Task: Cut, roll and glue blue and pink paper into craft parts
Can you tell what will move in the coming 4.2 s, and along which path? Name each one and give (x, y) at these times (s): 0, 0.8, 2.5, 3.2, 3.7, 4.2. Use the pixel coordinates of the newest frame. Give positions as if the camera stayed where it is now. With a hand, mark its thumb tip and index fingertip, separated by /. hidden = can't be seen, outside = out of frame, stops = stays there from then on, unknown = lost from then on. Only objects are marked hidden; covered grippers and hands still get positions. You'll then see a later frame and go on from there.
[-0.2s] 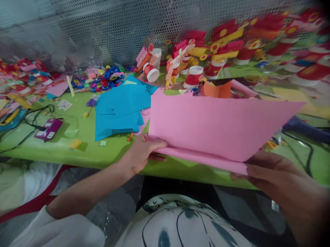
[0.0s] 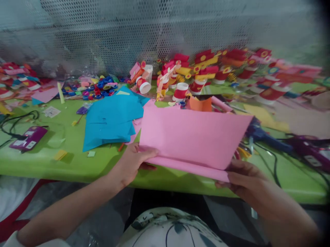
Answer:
pink paper sheet: (190, 141) (185, 134) (191, 138) (194, 139) (192, 133) (193, 134)
left hand: (162, 150)/(159, 147) (142, 140)/(143, 141) (155, 153)/(160, 158) (154, 155)/(159, 159) (152, 154)/(158, 155) (152, 159)/(159, 154)

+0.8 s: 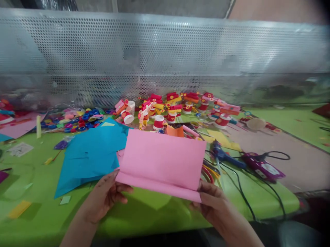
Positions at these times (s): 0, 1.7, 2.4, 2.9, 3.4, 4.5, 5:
pink paper sheet: (162, 163) (168, 167) (170, 168) (169, 161) (170, 162) (163, 164) (167, 163)
left hand: (124, 174)/(126, 174) (138, 187)/(143, 191) (136, 190)/(142, 192) (133, 189)/(141, 188) (134, 194)/(142, 187) (134, 199)/(141, 184) (134, 202)/(140, 185)

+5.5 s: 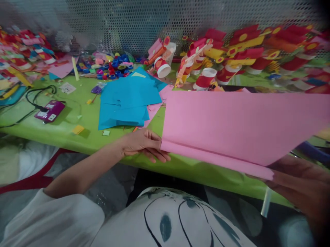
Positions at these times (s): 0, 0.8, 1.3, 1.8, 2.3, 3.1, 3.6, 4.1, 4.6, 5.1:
pink paper sheet: (227, 129) (226, 131) (225, 131) (224, 137) (228, 137) (227, 126) (222, 126) (221, 125) (213, 123) (209, 123)
left hand: (171, 147)/(168, 153) (169, 149)/(170, 148) (168, 147)/(171, 144) (169, 144)/(169, 143) (172, 145)/(172, 144) (176, 146)/(176, 140) (174, 147)/(175, 142) (174, 143)/(174, 141) (173, 142)/(173, 139) (170, 141)/(171, 136)

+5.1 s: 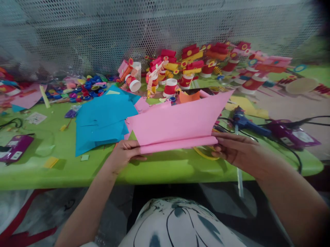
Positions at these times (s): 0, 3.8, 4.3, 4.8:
pink paper sheet: (176, 126) (162, 115) (161, 114) (165, 114)
blue hot glue gun: (243, 121) hidden hidden (171, 132)
left hand: (148, 150)/(149, 145) (149, 145)/(148, 146) (148, 147)/(145, 150) (146, 146)/(151, 147)

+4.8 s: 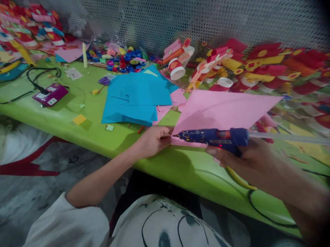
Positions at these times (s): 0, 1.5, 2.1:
pink paper sheet: (219, 115) (221, 119) (223, 123)
blue hot glue gun: (218, 139) (232, 141) (246, 143)
left hand: (177, 142)/(180, 145) (172, 141)/(182, 146) (175, 141)/(185, 136)
right hand: (209, 148)/(227, 163) (229, 154)/(255, 174) (240, 155)/(277, 181)

